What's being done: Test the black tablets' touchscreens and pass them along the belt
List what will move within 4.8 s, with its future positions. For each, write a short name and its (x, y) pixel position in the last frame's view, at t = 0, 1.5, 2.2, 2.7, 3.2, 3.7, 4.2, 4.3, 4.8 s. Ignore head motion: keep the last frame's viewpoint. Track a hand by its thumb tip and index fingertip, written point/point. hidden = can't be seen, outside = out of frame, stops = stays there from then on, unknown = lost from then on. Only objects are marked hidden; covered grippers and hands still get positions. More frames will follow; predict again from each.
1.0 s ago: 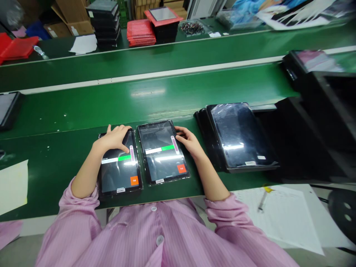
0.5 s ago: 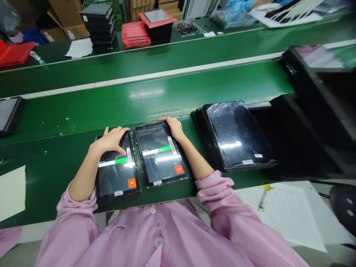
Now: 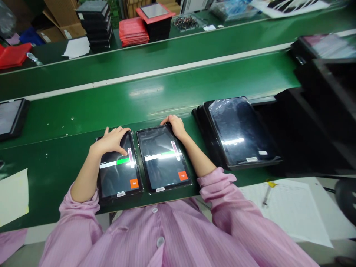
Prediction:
black tablet: (118, 166) (118, 166) (118, 166) (118, 166) (118, 166) (118, 169) (123, 168) (125, 167) (144, 167)
black tablet: (163, 157) (163, 159) (163, 159) (163, 159) (163, 159) (161, 162) (173, 172) (157, 173) (142, 160)
left hand: (127, 153)/(130, 131) (104, 184)/(84, 160) (137, 147)/(135, 137) (135, 146)/(134, 132) (86, 175)/(96, 168) (88, 177)/(100, 168) (98, 172)/(108, 164) (106, 168)/(116, 161) (139, 199)/(121, 171)
right hand: (171, 114)/(160, 126) (161, 188)/(155, 178) (174, 136)/(173, 131) (173, 135)/(173, 131) (185, 149)/(179, 149) (174, 147)/(173, 146) (184, 145)/(178, 139) (173, 143)/(167, 137) (182, 172)/(179, 174)

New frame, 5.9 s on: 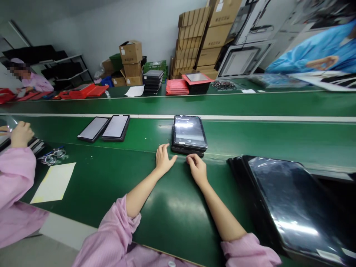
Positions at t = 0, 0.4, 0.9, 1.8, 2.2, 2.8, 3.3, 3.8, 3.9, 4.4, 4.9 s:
black tablet: (116, 126) (116, 126) (116, 126) (155, 137) (173, 164) (177, 168) (183, 177) (199, 202) stops
black tablet: (93, 128) (93, 128) (93, 128) (93, 128) (93, 128) (113, 126) (129, 142) (144, 182) stops
left hand: (175, 155)/(169, 144) (170, 154)/(169, 147) (113, 137)/(114, 135) (158, 156)/(159, 153) (145, 174)/(148, 168) (102, 139)/(109, 134) (135, 166)/(135, 161) (154, 239)/(159, 226) (150, 240)/(158, 228) (121, 175)/(123, 169) (133, 180)/(127, 165)
right hand: (187, 156)/(186, 158) (180, 158)/(185, 149) (184, 164)/(182, 156) (191, 160)/(189, 157) (189, 174)/(185, 172) (194, 180)/(191, 178) (202, 193)/(198, 188) (229, 223)/(220, 208) (231, 226)/(221, 210) (192, 220)/(184, 204) (222, 223)/(211, 214)

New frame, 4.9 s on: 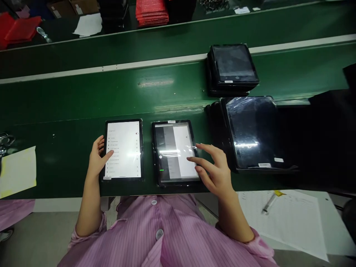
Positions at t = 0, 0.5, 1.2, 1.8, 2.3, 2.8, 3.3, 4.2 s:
left hand: (111, 149)/(103, 136) (104, 152)/(99, 136) (102, 152)/(97, 136) (105, 144)/(98, 134) (124, 135)/(124, 116) (126, 146)/(130, 119) (132, 137)/(135, 130) (132, 128)/(131, 122)
right hand: (196, 165)/(187, 160) (175, 172)/(170, 161) (187, 160)/(181, 151) (184, 155)/(182, 141) (184, 118)/(178, 111) (197, 117)/(188, 111) (187, 121)/(178, 121) (190, 121)/(180, 123)

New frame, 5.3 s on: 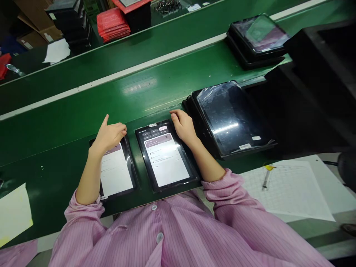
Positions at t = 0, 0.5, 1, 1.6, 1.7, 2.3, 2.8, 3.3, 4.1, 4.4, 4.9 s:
left hand: (127, 129)/(126, 136) (133, 140)/(138, 137) (130, 141)/(135, 136) (115, 135)/(119, 130) (116, 136)/(119, 130) (118, 153)/(119, 128) (121, 148)/(121, 127) (123, 156)/(123, 129) (126, 153)/(129, 145) (126, 153)/(129, 145) (126, 153)/(128, 141)
right hand: (172, 113)/(167, 116) (171, 113)/(170, 122) (179, 110)/(167, 116) (162, 123)/(168, 112) (160, 125)/(168, 112) (162, 143)/(165, 113) (173, 132)/(170, 125) (179, 148)/(171, 150) (175, 136)/(175, 133) (175, 137)/(175, 134) (175, 137)/(173, 129)

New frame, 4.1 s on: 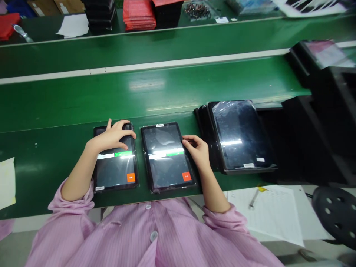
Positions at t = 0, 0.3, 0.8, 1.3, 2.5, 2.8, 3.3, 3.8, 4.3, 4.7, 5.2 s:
left hand: (129, 147)/(134, 139) (129, 147)/(133, 140) (130, 147)/(133, 136) (129, 146)/(135, 125) (103, 139)/(105, 129) (103, 139)/(105, 131) (102, 139)/(104, 131) (98, 156)/(91, 141) (93, 178)/(86, 166) (91, 178)/(82, 163) (133, 141)/(134, 132)
right hand: (182, 141)/(182, 138) (181, 141)/(182, 138) (182, 141)/(181, 134) (181, 138)/(179, 130) (181, 125)/(171, 124) (181, 124)/(171, 124) (181, 124)/(171, 124) (178, 160)/(172, 147) (170, 187)/(165, 185) (171, 189)/(162, 191) (186, 137)/(180, 135)

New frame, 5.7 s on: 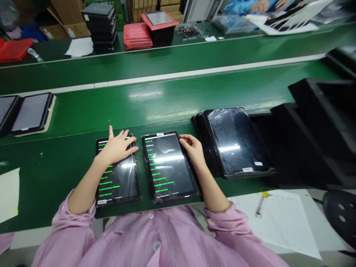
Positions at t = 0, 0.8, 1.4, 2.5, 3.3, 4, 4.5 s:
black tablet: (168, 166) (168, 170) (107, 187) (153, 104) (171, 85) stops
black tablet: (117, 171) (117, 171) (117, 171) (156, 111) hidden hidden hidden
black tablet: (31, 113) (31, 113) (31, 113) (31, 113) (61, 107) (151, 140) (151, 147)
right hand: (179, 139)/(180, 137) (197, 167)/(189, 155) (151, 173)/(147, 153) (163, 126)/(157, 122) (159, 138)/(159, 133) (169, 132)/(163, 137) (170, 135)/(163, 144)

